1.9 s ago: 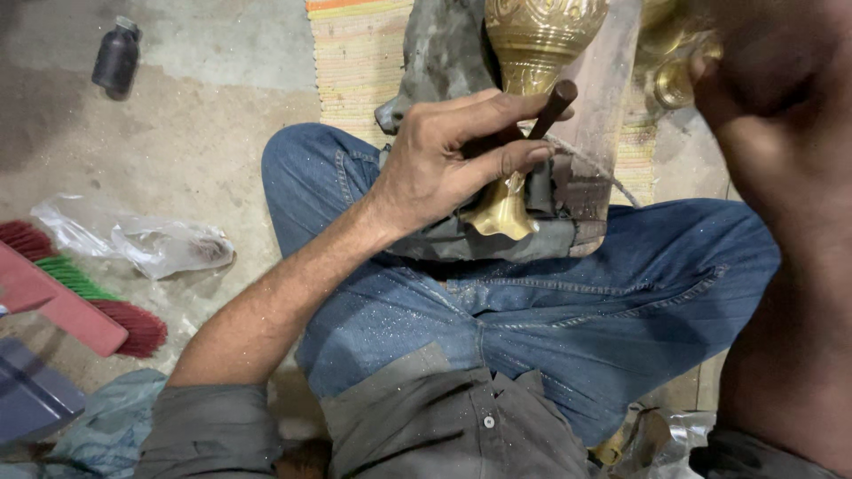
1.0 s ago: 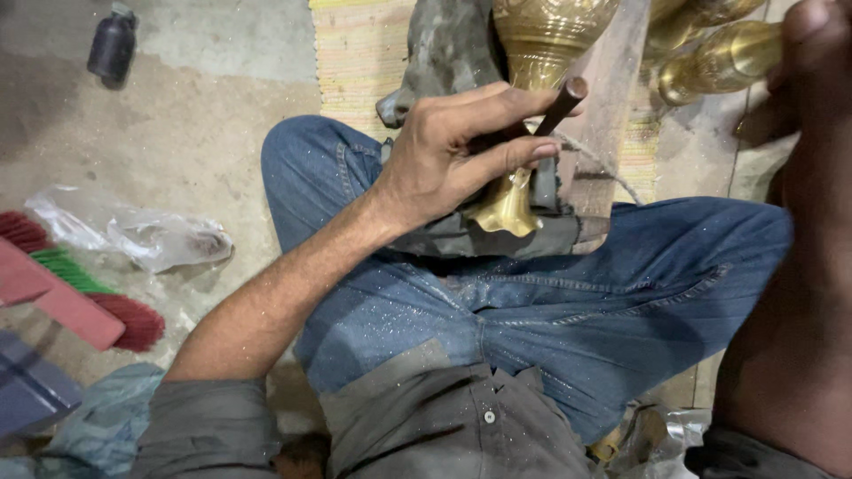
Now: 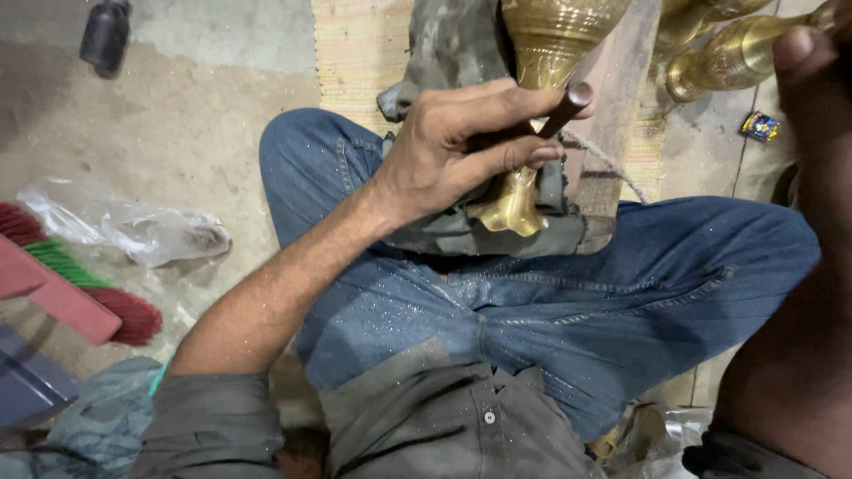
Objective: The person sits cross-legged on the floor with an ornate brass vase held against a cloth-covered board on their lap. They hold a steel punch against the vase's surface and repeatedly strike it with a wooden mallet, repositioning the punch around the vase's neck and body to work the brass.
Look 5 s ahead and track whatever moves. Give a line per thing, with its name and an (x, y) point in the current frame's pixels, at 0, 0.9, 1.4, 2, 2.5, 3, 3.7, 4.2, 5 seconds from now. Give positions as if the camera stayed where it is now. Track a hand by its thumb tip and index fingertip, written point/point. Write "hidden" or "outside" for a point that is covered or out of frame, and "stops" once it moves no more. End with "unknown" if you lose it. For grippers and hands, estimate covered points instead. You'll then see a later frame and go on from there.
steel punch: (563, 114) (556, 129) (566, 129) (364, 121) (558, 94) (605, 97) stops
wooden mallet: (679, 82) (688, 92) (808, 52) outside outside (692, 72) (747, 39) (674, 70) (744, 54)
engraved brass vase: (549, 60) (549, 60) (549, 60) (561, 7) (565, 15) stops
left hand: (541, 155)/(562, 102) (538, 161)/(560, 109) (538, 166)/(566, 120) (384, 131)/(377, 98) (548, 129)/(552, 68) (591, 140)/(599, 83) (592, 146)/(602, 88) (601, 141)/(616, 77) (588, 139)/(600, 82)
right hand: (732, 80)/(749, 71) (738, 116)/(759, 115) (720, 120)/(748, 104) (582, 5)/outside (666, 16)/outside (685, 131)/(727, 71) (721, 66)/(764, 40) (701, 86)/(739, 61) (707, 74)/(752, 42)

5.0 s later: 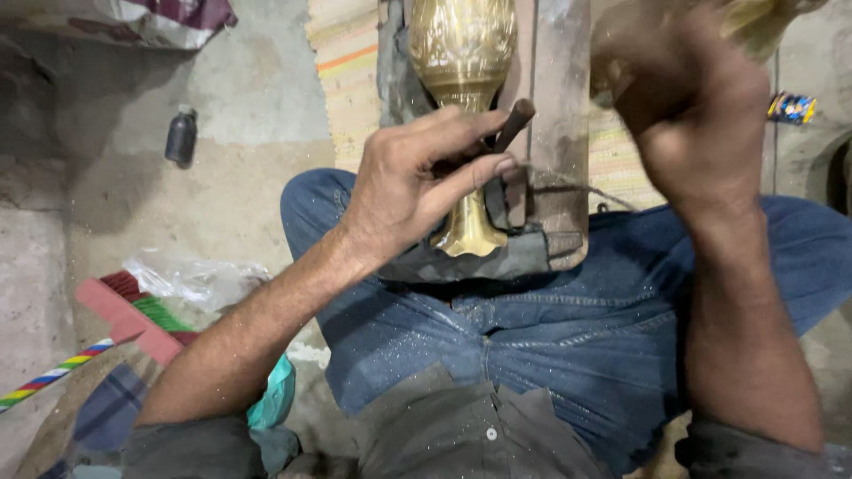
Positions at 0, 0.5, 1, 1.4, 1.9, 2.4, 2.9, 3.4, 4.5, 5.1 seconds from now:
wooden mallet: (646, 67) (694, 52) (645, 75) (669, 64) (599, 64) (584, 79) (662, 56) (710, 46) (640, 78) (641, 77)
right hand: (620, 90)/(647, 56) (599, 101)/(634, 93) (608, 96)/(633, 83) (607, 100)/(639, 72) (611, 88)/(621, 55) (605, 98)/(633, 61) (619, 93)/(651, 66) (611, 69)/(635, 61) (607, 98)/(638, 76) (598, 102)/(628, 83)

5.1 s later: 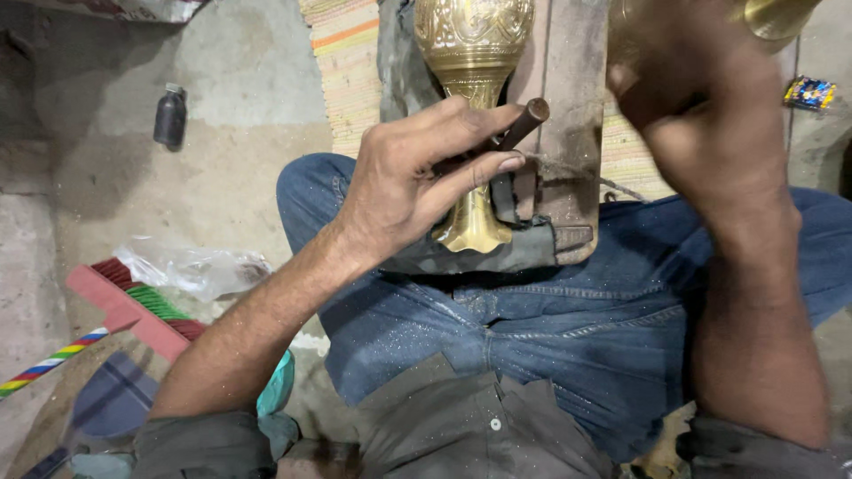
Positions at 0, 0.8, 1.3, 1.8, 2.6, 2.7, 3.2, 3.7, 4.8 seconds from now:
steel punch: (523, 126) (354, 183) (488, 138) (488, 137) (495, 136) stops
wooden mallet: (666, 67) (582, 15) (586, 44) (585, 72) (584, 77) (686, 44) (703, 51) (684, 61) (683, 69)
left hand: (505, 168)/(509, 115) (380, 199)/(372, 159) (491, 182)/(483, 124) (494, 179)/(483, 126) (498, 178)/(487, 125) stops
right hand: (618, 92)/(652, 73) outside (556, 119)/(611, 65) (628, 117)/(641, 55) (631, 112)/(655, 80) (618, 91)/(653, 78) (633, 94)/(672, 76) (614, 109)/(645, 82) (623, 113)/(659, 102)

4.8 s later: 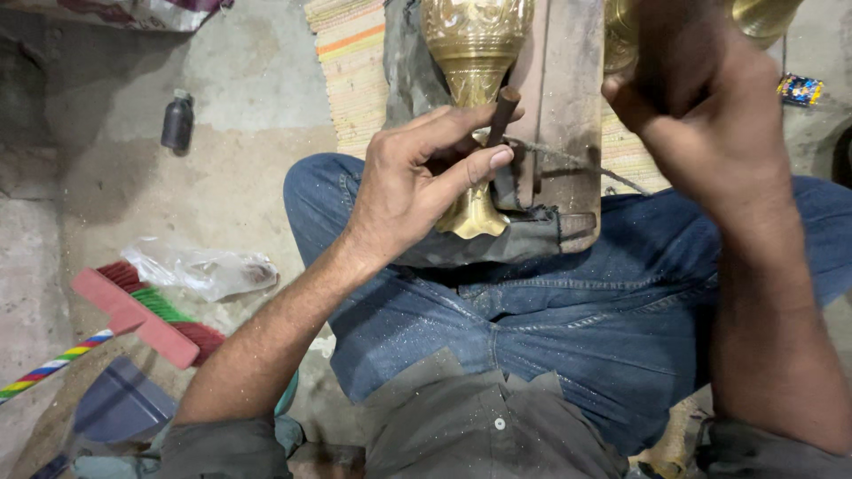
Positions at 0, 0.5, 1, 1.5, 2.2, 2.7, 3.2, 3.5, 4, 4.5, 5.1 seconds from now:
steel punch: (502, 118) (501, 119) (497, 122) (497, 121) (495, 123) (486, 133) (382, 109) (380, 139) (507, 107) (516, 108) (512, 113)
wooden mallet: (676, 56) (670, 66) (589, 87) (639, 74) (671, 70) (582, 91) outside outside (604, 24) (622, 50) (603, 79)
left hand: (500, 159)/(497, 110) (499, 164)/(500, 113) (496, 163)/(498, 110) (495, 163)/(502, 111) (484, 164)/(494, 113) (485, 167)/(498, 120) (413, 133)/(410, 90) (403, 158)/(397, 116) (507, 157)/(504, 105) stops
right hand: (620, 101)/(655, 88) (618, 117)/(644, 89) (642, 114)/(647, 90) (632, 121)/(657, 93) (616, 120)/(641, 88) (622, 123)/(639, 68) (520, 31)/outside (508, 2)/outside (593, 101)/(640, 31) (654, 86)/(684, 51) (647, 102)/(668, 93)

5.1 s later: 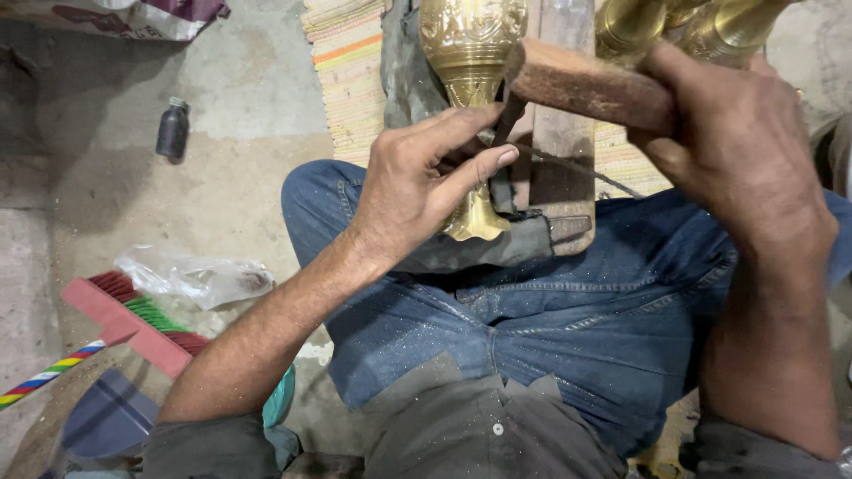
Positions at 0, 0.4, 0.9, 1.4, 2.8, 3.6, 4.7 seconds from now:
steel punch: (507, 120) (509, 119) (509, 119) (504, 127) (502, 128) (497, 132) (494, 141)
wooden mallet: (594, 88) (694, 60) (659, 102) (593, 99) (693, 75) (604, 101) (626, 107)
left hand: (507, 161)/(499, 112) (503, 163)/(502, 118) (505, 162)/(501, 112) (503, 167)/(504, 114) (489, 167)/(499, 116) (487, 168)/(497, 123) (482, 177)/(496, 129)
right hand: (636, 109)/(656, 101) (628, 114)/(657, 87) (626, 122)/(656, 120) (636, 140)/(648, 96) (640, 132)/(659, 91) (641, 145)/(661, 110) (656, 156)/(665, 123)

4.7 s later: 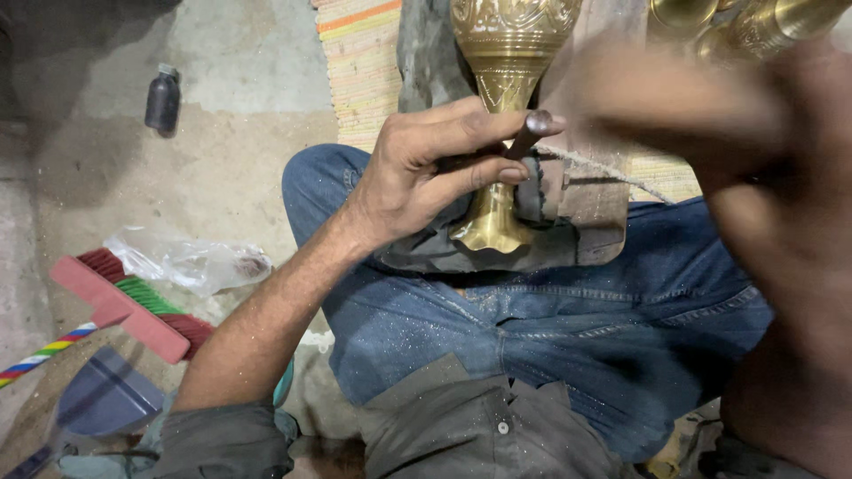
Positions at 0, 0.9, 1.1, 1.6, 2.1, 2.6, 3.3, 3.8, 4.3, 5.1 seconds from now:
steel punch: (527, 136) (518, 139) (518, 139) (516, 152) (423, 141) (381, 177) (492, 133) (508, 137) (507, 140) (505, 130)
wooden mallet: (679, 100) (741, 92) (722, 80) (645, 129) outside outside (597, 58) (605, 61) (614, 80) (614, 33)
engraved brass vase: (510, 56) (510, 56) (510, 56) (510, 56) (510, 56) (527, 8) (519, 7) stops
left hand: (509, 174)/(532, 122) (502, 176)/(520, 122) (503, 176)/(522, 128) (508, 182)/(530, 137) (456, 152)/(451, 109) (396, 185)/(383, 142) (510, 157)/(490, 107) (520, 163)/(501, 116) (520, 162)/(504, 126) (517, 158)/(504, 119)
right hand: (707, 158)/(727, 123) (684, 154)/(718, 94) (667, 150)/(706, 75) (706, 135)/(740, 96) (561, 47)/outside outside (667, 95)/(692, 18) (720, 71)/outside (721, 102)/(743, 37) (696, 81)/(731, 37)

